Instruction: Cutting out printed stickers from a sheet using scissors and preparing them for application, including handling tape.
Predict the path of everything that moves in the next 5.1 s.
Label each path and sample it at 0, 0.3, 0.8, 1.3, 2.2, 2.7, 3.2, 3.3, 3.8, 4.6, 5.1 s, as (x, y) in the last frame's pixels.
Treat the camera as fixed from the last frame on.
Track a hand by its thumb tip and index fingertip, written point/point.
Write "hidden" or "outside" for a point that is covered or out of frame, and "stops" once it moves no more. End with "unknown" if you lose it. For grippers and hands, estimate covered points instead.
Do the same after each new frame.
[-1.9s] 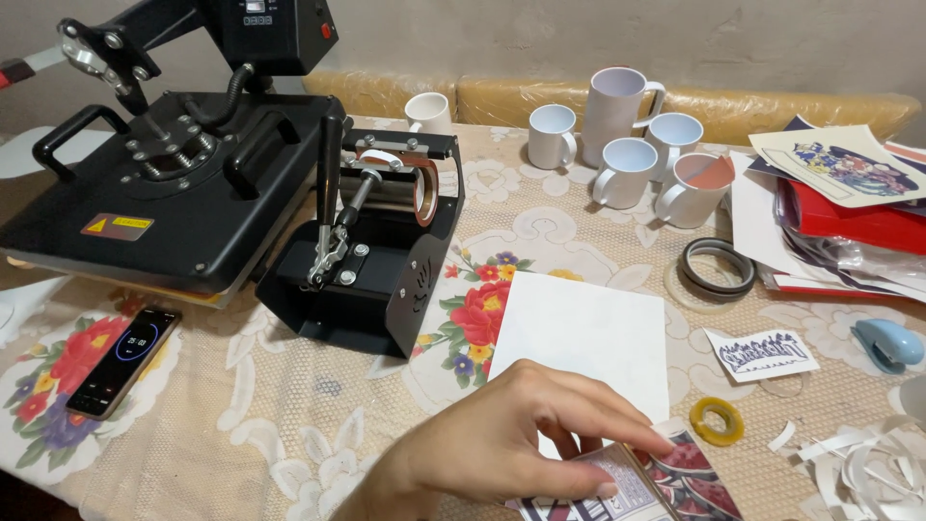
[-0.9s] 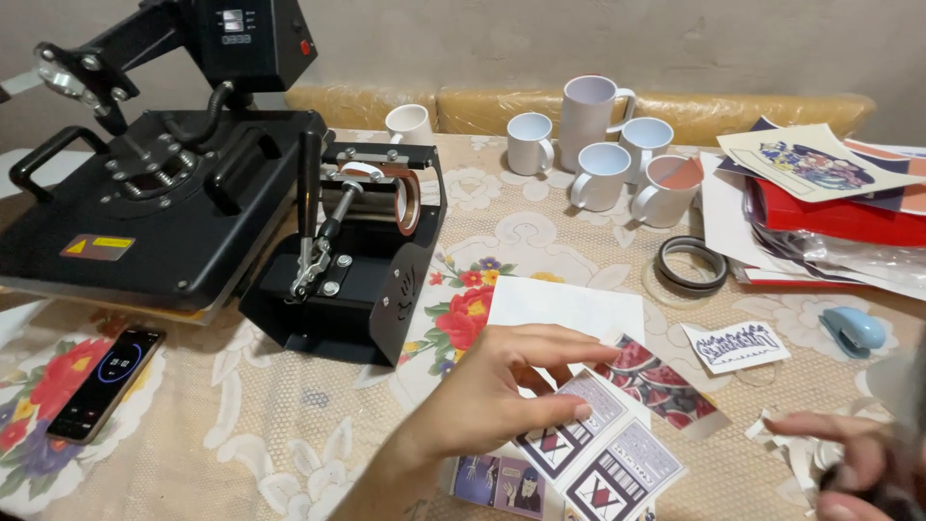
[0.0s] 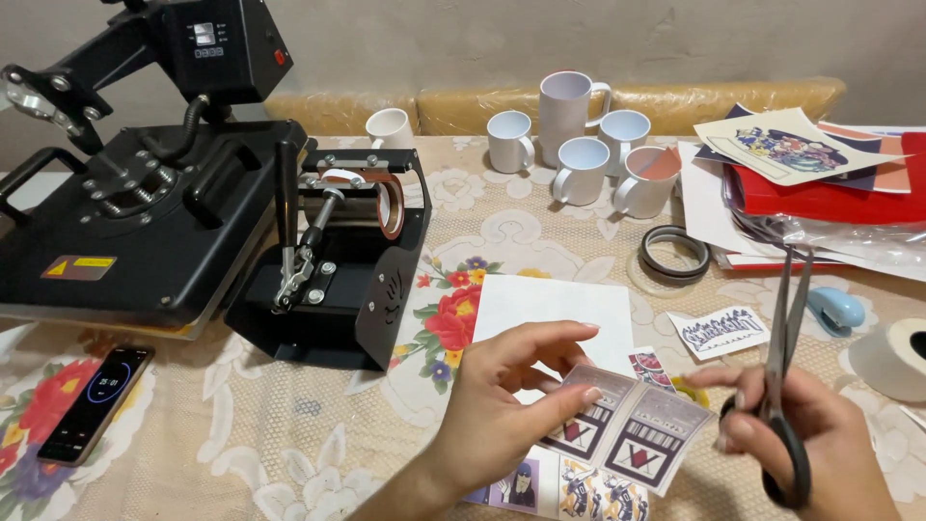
black-handled scissors: (777, 394) (797, 427) (677, 479) (676, 483) (679, 488) (674, 483) (677, 472) (678, 471) (681, 465) (679, 466) (674, 462)
purple card sticker: (586, 412) (620, 423) (582, 391) (624, 421) (625, 422) (628, 420) (625, 419) (625, 419) (625, 420) stops
purple card sticker: (655, 439) (705, 444) (680, 388) (722, 424) (723, 422) (725, 422) (724, 420) (725, 421) (723, 423) stops
left hand: (596, 393)/(597, 334) (629, 423)/(624, 376) (603, 404)/(614, 374) (642, 436)/(653, 413) (646, 437)/(655, 439) (646, 438)/(656, 430) (643, 435)/(654, 410) stops
right hand: (714, 422)/(733, 412) (700, 467)/(757, 481) (660, 483)/(662, 512) (623, 514)/outside (625, 517)/outside (660, 487)/(638, 520) (636, 454)/(628, 482) (632, 447)/(626, 475) (636, 431)/(640, 460) (648, 508)/outside (641, 501)/outside

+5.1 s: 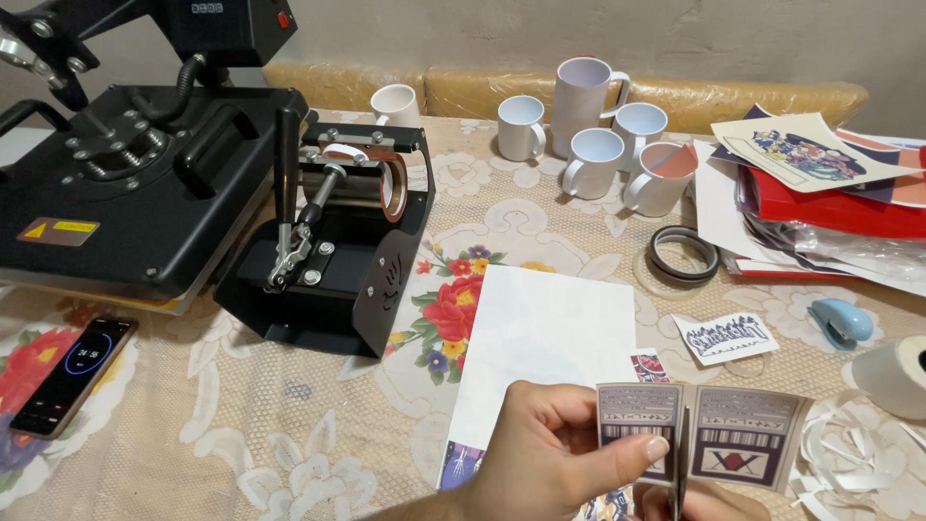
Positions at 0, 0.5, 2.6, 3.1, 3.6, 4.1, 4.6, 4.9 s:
black-handled scissors: (680, 467) hidden hidden hidden (769, 470) (719, 453) (810, 449) (824, 461)
purple card sticker: (638, 431) (638, 430) (579, 499) (582, 498) (565, 432) (580, 407) (672, 440) (665, 451)
purple card sticker: (744, 439) (743, 438) (646, 466) (649, 465) (606, 376) (585, 383) (567, 389) (557, 392)
left hand: (658, 447)/(670, 418) (657, 450)/(670, 422) (565, 460)/(616, 441) (565, 459)/(619, 441) (547, 395)/(580, 361) (563, 374)/(565, 356) (649, 434)/(622, 357) (702, 500)/(691, 464)

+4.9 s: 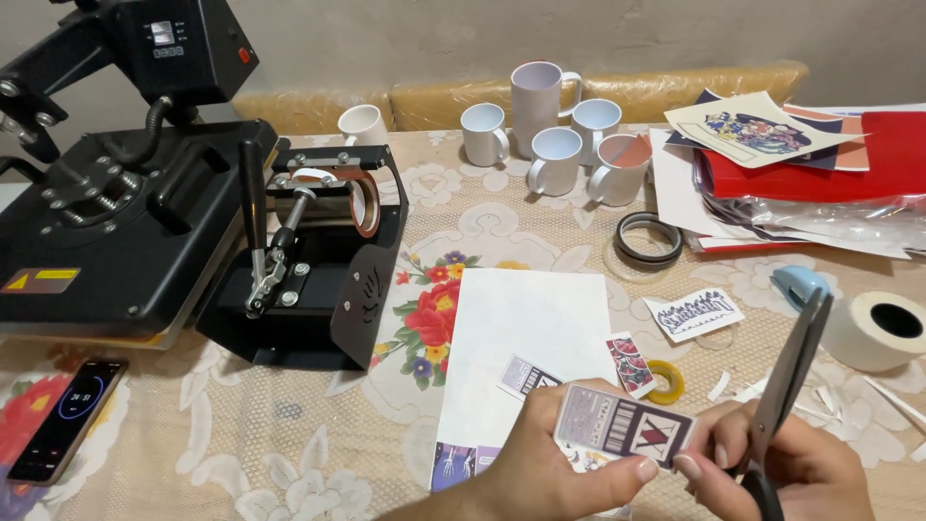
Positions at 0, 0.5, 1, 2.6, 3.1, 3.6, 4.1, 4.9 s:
black-handled scissors: (771, 420) (677, 460) (678, 472) hidden (671, 462) (667, 459) (676, 456) (730, 444)
purple card sticker: (624, 427) (593, 434) (600, 443) (603, 438) (602, 440) (597, 437) (595, 437) (595, 421)
left hand: (649, 466)/(642, 434) (639, 451)/(633, 488) (643, 457)/(641, 465) (645, 453)/(634, 483) (642, 456)/(635, 473) (643, 452)/(628, 481) (642, 453)/(627, 486) (629, 445)/(634, 422)
right hand: (678, 463)/(735, 478) (622, 489)/(643, 520) (645, 489)/(633, 489) unknown

